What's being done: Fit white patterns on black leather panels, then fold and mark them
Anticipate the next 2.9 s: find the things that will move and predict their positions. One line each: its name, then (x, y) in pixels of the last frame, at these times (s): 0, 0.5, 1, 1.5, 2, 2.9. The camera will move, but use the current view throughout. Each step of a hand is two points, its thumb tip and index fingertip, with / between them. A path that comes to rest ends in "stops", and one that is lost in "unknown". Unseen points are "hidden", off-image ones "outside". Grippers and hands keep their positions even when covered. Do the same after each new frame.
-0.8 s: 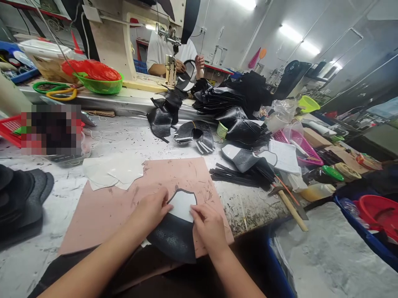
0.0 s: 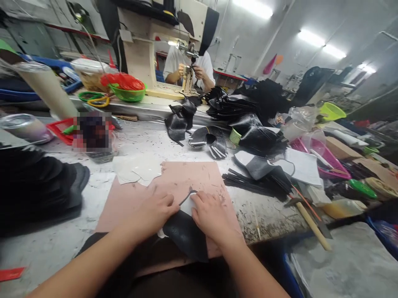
black leather panel: (177, 233) (156, 239) (156, 239) (175, 259) (174, 246) (177, 241)
white pattern piece: (188, 204) (181, 218) (167, 243) stops
white pattern piece: (147, 168) (140, 173) (180, 152) (151, 231) (138, 270) (140, 261)
left hand: (167, 211)/(176, 215) (131, 190)/(136, 192) (118, 205)/(127, 197) outside/(129, 282) (114, 283)/(120, 286) (110, 284)/(119, 279)
right hand: (196, 206)/(191, 200) (144, 169)/(143, 164) (183, 159)/(180, 163) (162, 236)/(160, 228) (147, 273)/(140, 266) (152, 263)/(149, 254)

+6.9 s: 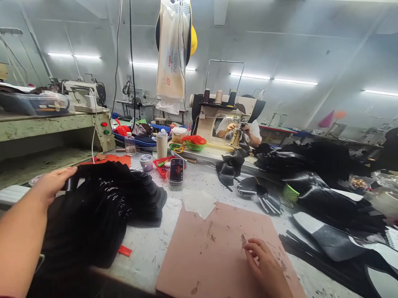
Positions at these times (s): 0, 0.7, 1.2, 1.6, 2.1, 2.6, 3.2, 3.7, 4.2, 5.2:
black leather panel: hidden (225, 262) (215, 266) stops
white pattern piece: (200, 203) (200, 203) (205, 206) (173, 187) (182, 213) (224, 203) (210, 205) (209, 201) (209, 201) (218, 206)
white pattern piece: hidden hidden hidden (170, 189) (180, 215) (188, 205) (197, 204) (190, 209) (184, 209) (171, 229)
white pattern piece: hidden hidden hidden hidden hidden (188, 205) (198, 204) (191, 209) (187, 209) (183, 205)
right hand: (247, 251)/(244, 252) (245, 221)/(239, 219) (213, 206)/(208, 205) (212, 208)/(207, 207) (179, 228)/(184, 228) (229, 201)/(231, 206) (219, 202)/(219, 200) (221, 202)/(221, 207) (220, 195)/(218, 200) (228, 201)/(225, 203)

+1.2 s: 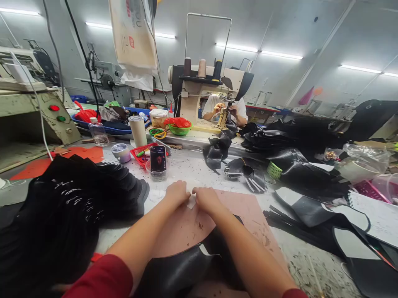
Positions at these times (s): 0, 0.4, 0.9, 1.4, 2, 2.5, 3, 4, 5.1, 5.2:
white pattern piece: (190, 197) (150, 183) (160, 215) (209, 195) (194, 199) (191, 196) (192, 196) (202, 199) (198, 201) (197, 200)
white pattern piece: hidden (149, 184) (160, 213) (171, 199) (181, 197) (173, 204) (168, 203) (154, 227) (154, 216) (154, 216)
white pattern piece: hidden hidden hidden (173, 198) (183, 196) (175, 203) (171, 203) (166, 199) stops
left hand: (191, 190)/(188, 186) (154, 181)/(150, 188) (152, 223)/(149, 230) (162, 194)/(161, 199) (175, 202)/(172, 204) (164, 207)/(161, 211) (163, 195)/(165, 186) (141, 221)/(140, 224) (185, 211)/(184, 212) (183, 210)/(183, 213)
right hand: (199, 197)/(193, 196) (197, 198)/(192, 198) (156, 234)/(162, 232) (214, 192)/(216, 197) (204, 194)/(204, 191) (205, 195)/(205, 200) (204, 187)/(202, 192) (213, 192)/(210, 194) (213, 193)/(211, 197) (212, 193)/(209, 194)

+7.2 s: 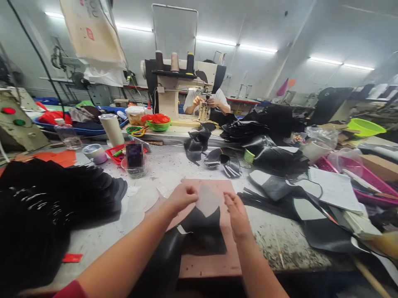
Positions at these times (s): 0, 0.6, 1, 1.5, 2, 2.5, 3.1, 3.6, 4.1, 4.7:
black leather panel: (183, 232) (183, 232) (183, 232) (183, 232) (183, 232) (183, 232) (189, 237) (193, 243) (186, 240) (184, 236)
white pattern piece: (208, 199) (219, 195) (216, 201) (211, 200) (211, 200) (210, 200) (204, 200) (203, 209) stops
white pattern piece: (132, 217) (132, 217) (132, 217) (132, 217) (132, 217) (132, 217) (132, 217) (132, 217) (130, 218) (129, 235)
left hand: (196, 200)/(196, 201) (201, 194)/(200, 203) (206, 205)/(201, 209) (197, 202)/(197, 198) (197, 202)/(198, 202) (198, 202)/(199, 203) (185, 214)/(188, 218) (169, 227)/(171, 220) (121, 229)/(121, 232) (111, 245)/(106, 247)
right hand: (226, 197)/(223, 199) (227, 212)/(222, 207) (229, 207)/(227, 209) (221, 208)/(216, 206) (221, 208)/(216, 206) (219, 209)/(215, 205) (209, 217)/(205, 206) (215, 245)/(211, 232) (184, 222)/(177, 221) (126, 230)/(131, 239)

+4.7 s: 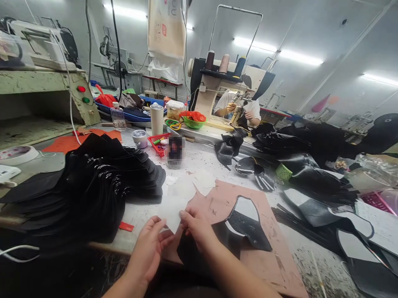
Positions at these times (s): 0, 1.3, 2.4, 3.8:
white pattern piece: (172, 214) (199, 255) (198, 246) (193, 248)
left hand: (168, 219)/(163, 220) (189, 257)/(178, 255) (180, 252)/(182, 253) (188, 243)/(186, 246)
right hand: (179, 209)/(180, 218) (212, 242)/(218, 254) (209, 233)/(214, 243) (241, 264)/(231, 256)

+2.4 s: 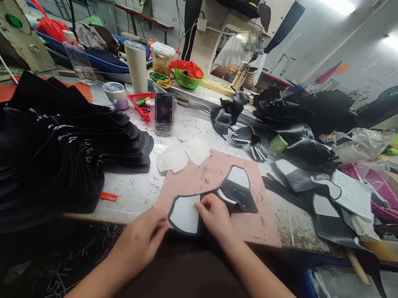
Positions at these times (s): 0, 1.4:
black leather panel: (216, 196) (217, 206)
left hand: (165, 223)/(168, 223) (174, 215)/(172, 217)
right hand: (197, 202)/(202, 211) (228, 229)/(219, 222)

